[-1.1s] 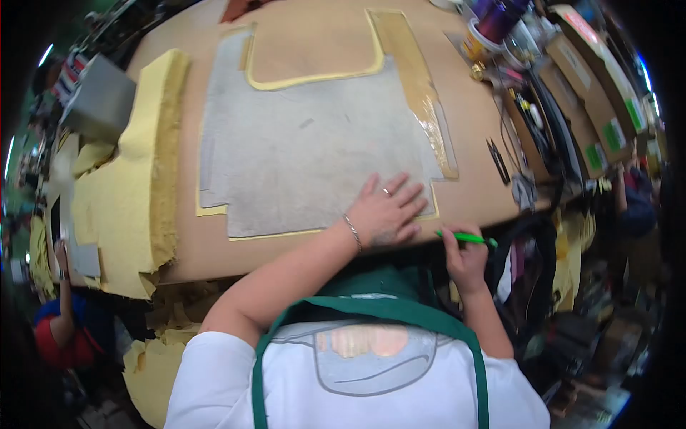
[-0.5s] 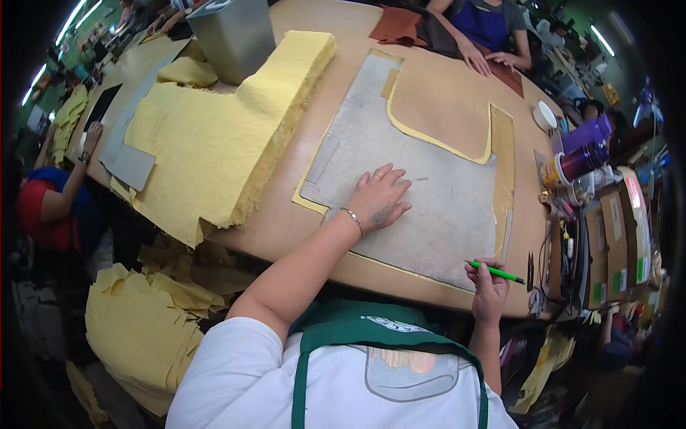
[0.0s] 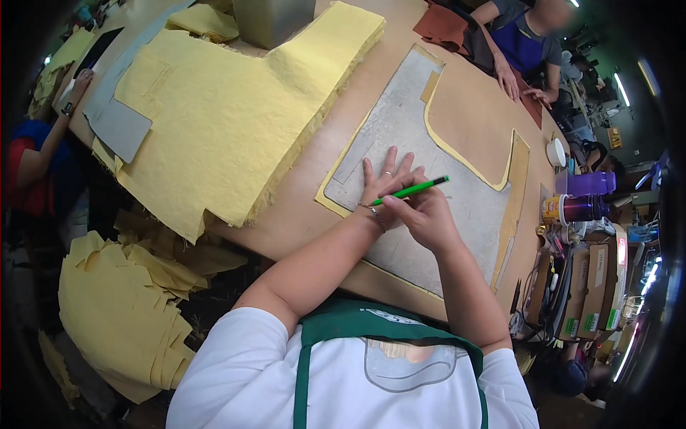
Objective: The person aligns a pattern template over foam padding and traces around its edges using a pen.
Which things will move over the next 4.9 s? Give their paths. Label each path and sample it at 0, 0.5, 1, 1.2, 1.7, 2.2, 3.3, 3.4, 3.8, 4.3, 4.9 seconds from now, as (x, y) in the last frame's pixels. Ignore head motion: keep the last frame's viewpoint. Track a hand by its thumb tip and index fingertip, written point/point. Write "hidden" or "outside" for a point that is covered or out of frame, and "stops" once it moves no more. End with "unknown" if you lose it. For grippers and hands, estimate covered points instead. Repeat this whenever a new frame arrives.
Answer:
green pen: (409, 191) (369, 160) (346, 156) (373, 157) (364, 198) (404, 199) (355, 138) (365, 123) (400, 81) (336, 153) (414, 85)
thick stack of yellow foam sheets: (230, 118) (230, 118) (230, 118) (230, 118) (224, 139) (229, 131) (229, 138) stops
left hand: (415, 199)/(420, 168) (416, 190)/(412, 162) (418, 201)/(416, 163) (401, 202)/(400, 190) (323, 181)/(331, 142) (328, 176)/(338, 143) (424, 180)/(419, 147) (422, 176)/(418, 149) (424, 183)/(416, 146) (421, 186)/(418, 146) (428, 186)/(416, 147)
right hand: (386, 202)/(389, 194) (351, 179)/(358, 176) (329, 177)/(337, 170) (355, 162)/(358, 158) (340, 197)/(345, 196) (382, 199)/(387, 198) (342, 158)/(349, 151) (352, 139)/(359, 134) (383, 88)/(389, 86) (327, 174)/(334, 167) (397, 86)/(403, 87)

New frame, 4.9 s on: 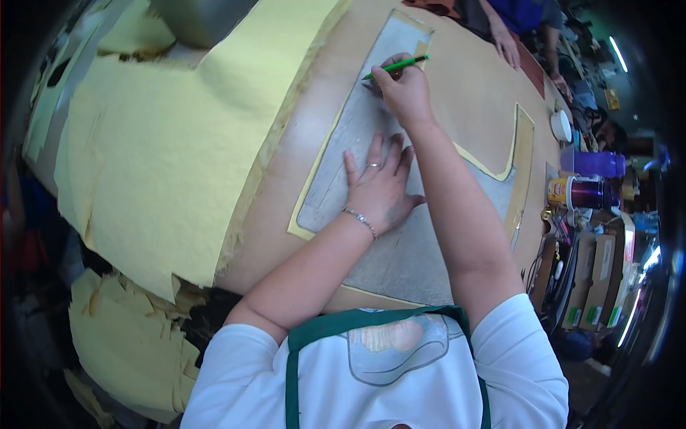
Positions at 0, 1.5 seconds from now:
green pen: (397, 66) (418, 106)
grey U-shaped pattern template: (422, 209) (448, 147)
left hand: (422, 196)/(405, 147) (411, 8)/(413, 7)
right hand: (375, 70)/(383, 70) (413, 112)/(423, 110)

